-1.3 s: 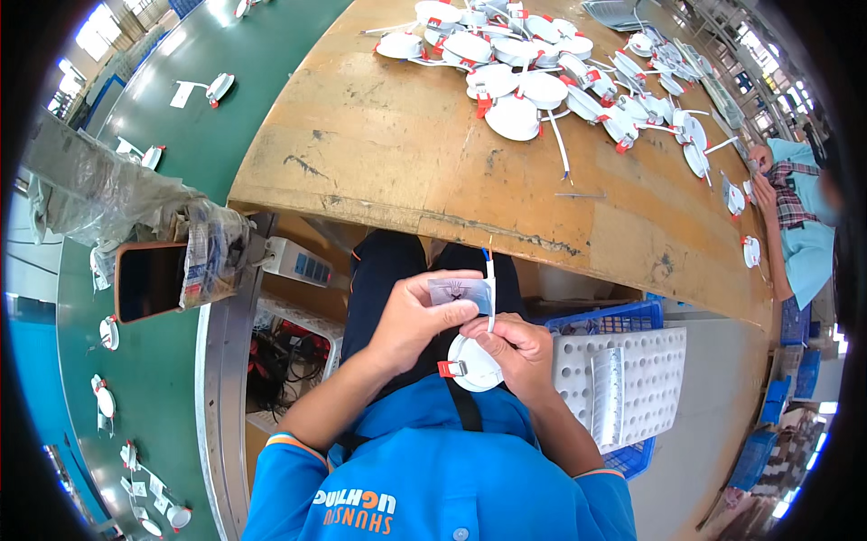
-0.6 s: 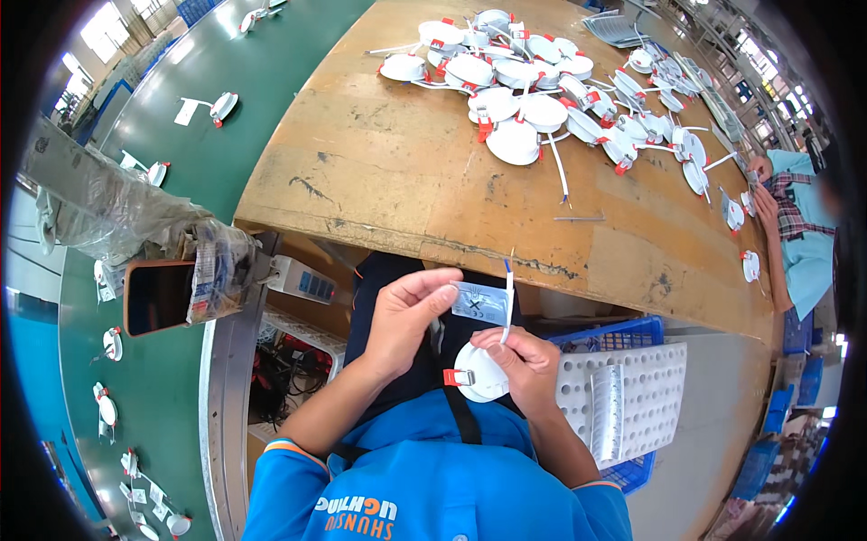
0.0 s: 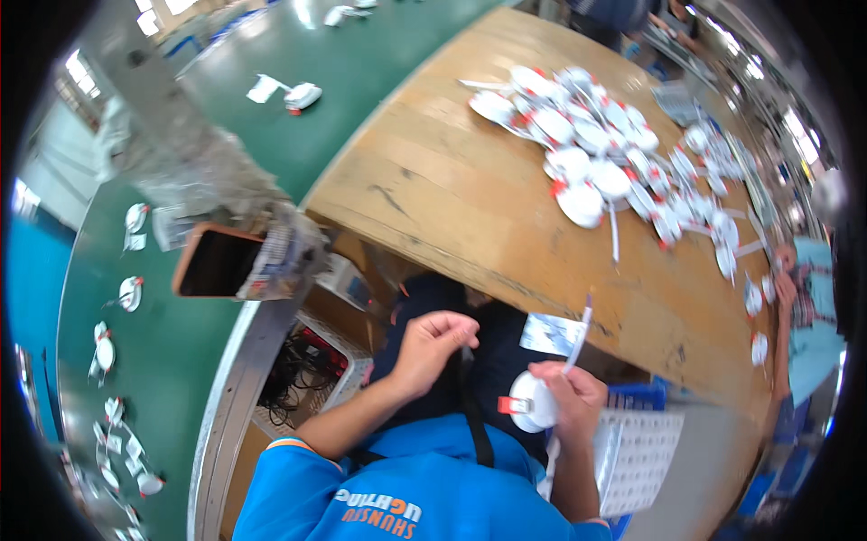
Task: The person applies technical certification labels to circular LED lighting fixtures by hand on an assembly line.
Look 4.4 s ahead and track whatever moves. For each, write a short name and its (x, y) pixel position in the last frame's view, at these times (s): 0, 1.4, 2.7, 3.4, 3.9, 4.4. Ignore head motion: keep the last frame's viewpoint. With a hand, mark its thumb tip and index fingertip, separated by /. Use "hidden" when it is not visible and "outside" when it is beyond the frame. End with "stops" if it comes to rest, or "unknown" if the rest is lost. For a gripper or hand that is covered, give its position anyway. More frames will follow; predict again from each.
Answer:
left hand: (469, 328)/(474, 329) (542, 283)/(549, 275) (546, 295)/(553, 282) (515, 326)/(504, 321) (455, 161)/(436, 129) (572, 94)/(562, 85)
right hand: (552, 374)/(544, 372) (741, 378)/(745, 380) (747, 316)/(746, 316) (325, 74)/(325, 65) (530, 229)/(535, 194) (582, 221)/(593, 205)

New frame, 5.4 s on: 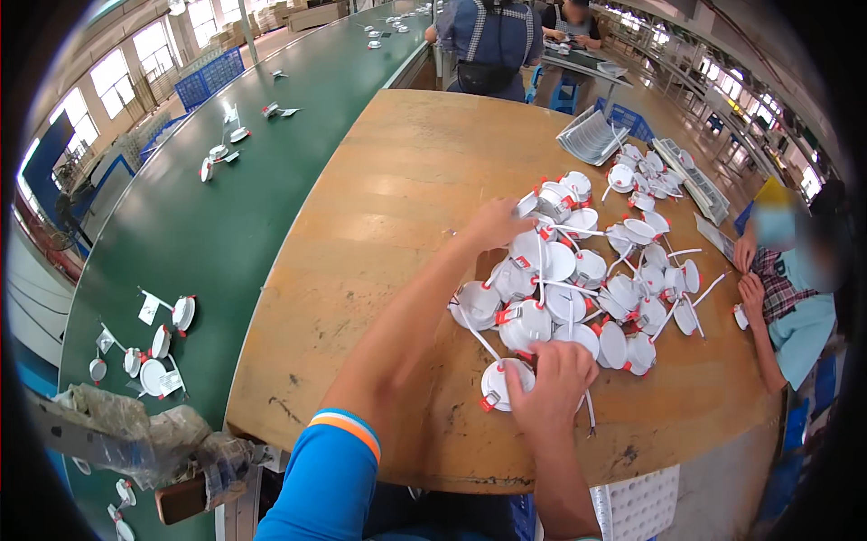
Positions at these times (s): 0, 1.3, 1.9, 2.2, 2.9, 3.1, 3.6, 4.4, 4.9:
pile of white downlights: (562, 284) (561, 343) stops
label backing sheet: hidden (420, 480) (413, 473) (401, 473) (478, 517) (471, 495) (443, 511) (436, 489) (433, 490)
left hand: (527, 217)/(517, 213) (425, 498)/(409, 484) (388, 477)/(390, 466) (379, 485)/(384, 471) (438, 514)/(425, 483) (450, 521)/(446, 508) (430, 537)/(424, 523) (421, 517)/(420, 519) (417, 518)/(417, 520)
right hand: (511, 366)/(535, 351) (449, 514)/(448, 510) (454, 522)/(453, 518) (471, 510)/(481, 499) (520, 522)/(512, 512) (499, 504)/(493, 497) (456, 495)/(451, 488) (448, 508)/(445, 506) (427, 521)/(422, 515)

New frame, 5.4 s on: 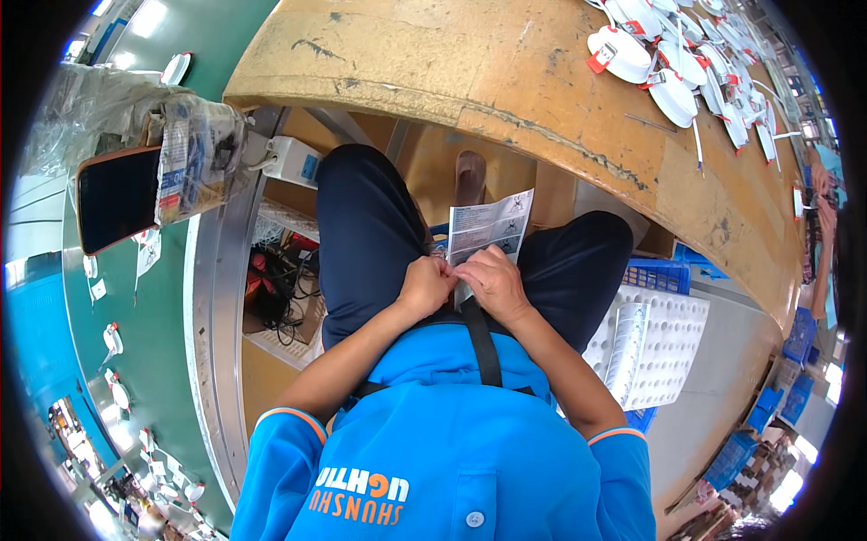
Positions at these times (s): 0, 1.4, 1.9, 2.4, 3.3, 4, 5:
label backing sheet: (488, 237) (484, 228) (497, 251) (459, 226) stops
silver certification label: (482, 254) (479, 271) (545, 268) (483, 322) (529, 247) (557, 357) (419, 176)
white round downlight with red clips: hidden hidden hidden outside outside outside (475, 376)
left hand: (455, 279)/(451, 283) (456, 277)/(455, 282) (453, 276)/(453, 279) (482, 248)/(503, 292) (525, 254)/(544, 202) outside/(584, 16) (498, 349)/(510, 334)
right hand: (464, 275)/(463, 272) (472, 272)/(475, 268) (568, 286)/(572, 282) (495, 370)/(492, 367) (559, 265)/(551, 249) (596, 367)/(615, 364) (507, 205)/(487, 192)

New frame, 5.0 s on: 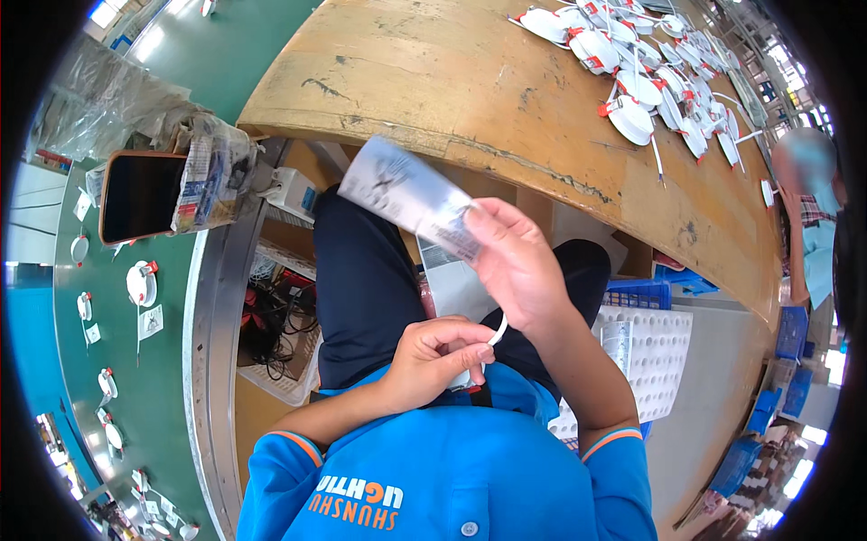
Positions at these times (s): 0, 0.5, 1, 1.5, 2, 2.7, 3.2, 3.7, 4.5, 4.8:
silver certification label: (410, 197) (435, 307) (436, 295) (441, 285) (442, 286) (439, 290) (441, 292) (440, 292) (435, 294) (445, 297)
white round downlight with red clips: (465, 375) (419, 351) (433, 352) stops
left hand: (485, 352)/(496, 339) (414, 282)/(417, 278) (442, 319)/(447, 301) (436, 303)/(444, 291) (437, 300)/(446, 294) (434, 295)/(446, 295) (434, 299)/(444, 292) (433, 295)/(444, 296) (436, 301)/(445, 298) (441, 297)/(451, 302)
right hand: (484, 216)/(468, 206) (455, 282)/(450, 275) (464, 288)/(469, 285) (470, 282)/(471, 283) (470, 285)/(472, 285) (469, 289)/(469, 289) (467, 291)/(471, 290) (467, 292)/(469, 292) (476, 288)/(473, 291) (505, 243)/(485, 254)

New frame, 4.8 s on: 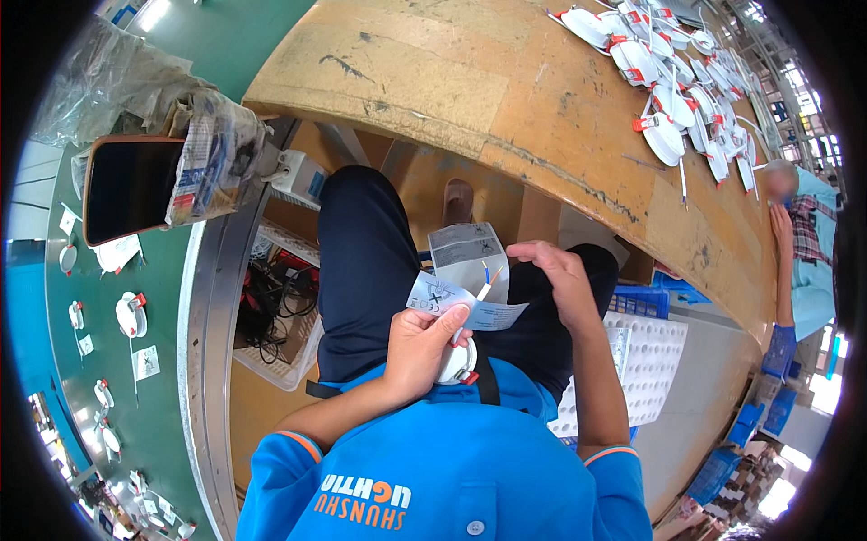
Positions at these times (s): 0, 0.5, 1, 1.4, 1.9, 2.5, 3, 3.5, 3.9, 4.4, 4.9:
silver certification label: (465, 304) (489, 312) (499, 322) (484, 316) (473, 293) (442, 283) (460, 304) (461, 305) (453, 293) (453, 296) (450, 304)
white round downlight with red clips: (457, 360) (459, 362) (465, 353) (462, 352) (453, 337) (434, 350) (446, 347) stops
left hand: (461, 305)/(470, 309) (473, 315)/(475, 294) (467, 320)/(469, 304) (458, 321)/(466, 305) (440, 301)/(442, 287) (414, 299)/(418, 290) (434, 316)/(441, 303) (438, 322)/(442, 309) (425, 313)/(430, 304) (426, 311)/(432, 302) (423, 321)/(431, 310)
right hand: (531, 253)/(507, 260) (511, 290)/(507, 284) (492, 287)/(498, 282) (474, 286)/(479, 270) (530, 285)/(512, 275) (455, 351)/(458, 335) (489, 338)/(493, 310) (483, 317)/(486, 312) (476, 304)/(478, 301) (480, 312)/(485, 305) (480, 319)/(485, 311)

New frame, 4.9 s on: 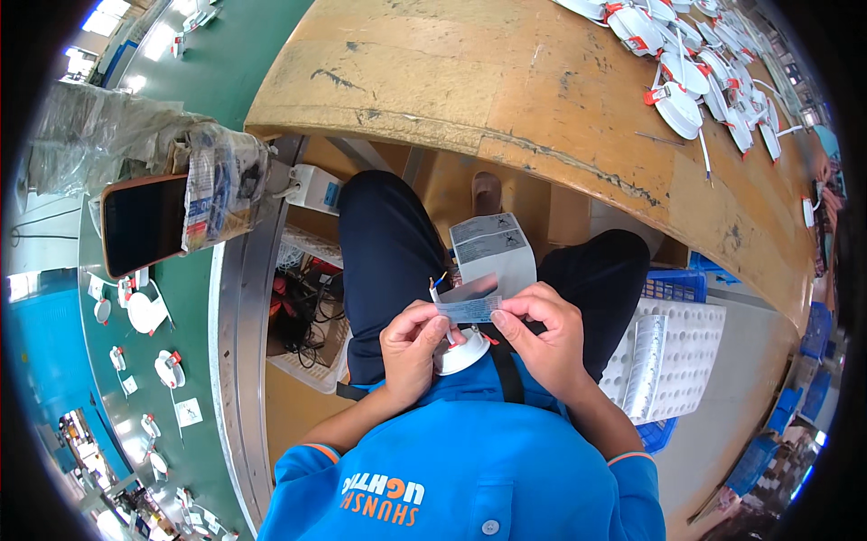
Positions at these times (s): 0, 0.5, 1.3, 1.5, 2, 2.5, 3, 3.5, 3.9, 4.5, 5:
silver certification label: (467, 304) (465, 302) (465, 301) (465, 300) (463, 300) (464, 301) (463, 302) (458, 296) (463, 301) (475, 243) (467, 272)
white round downlight with red clips: (462, 352) (461, 350) (461, 349) (462, 349) (462, 349) (462, 350) (462, 351) (459, 350) (460, 352) (464, 329) (479, 347)
left hand: (441, 322)/(449, 311) (438, 317)/(448, 306) (439, 318)/(446, 308) (438, 316)/(446, 307) (439, 315)/(447, 306) (439, 316)/(448, 308) (440, 319)/(448, 311) (430, 312)/(442, 309) (433, 316)/(442, 311) (473, 307)/(459, 300) (470, 307)/(474, 269)
right hand: (497, 318)/(502, 310) (495, 312)/(498, 307) (495, 308)/(498, 304) (495, 305)/(499, 302) (494, 303)/(498, 300) (495, 302)/(500, 301) (494, 299)/(499, 299) (534, 270)/(536, 259) (503, 280)/(500, 268) (463, 311)/(462, 297) (496, 321)/(483, 322)

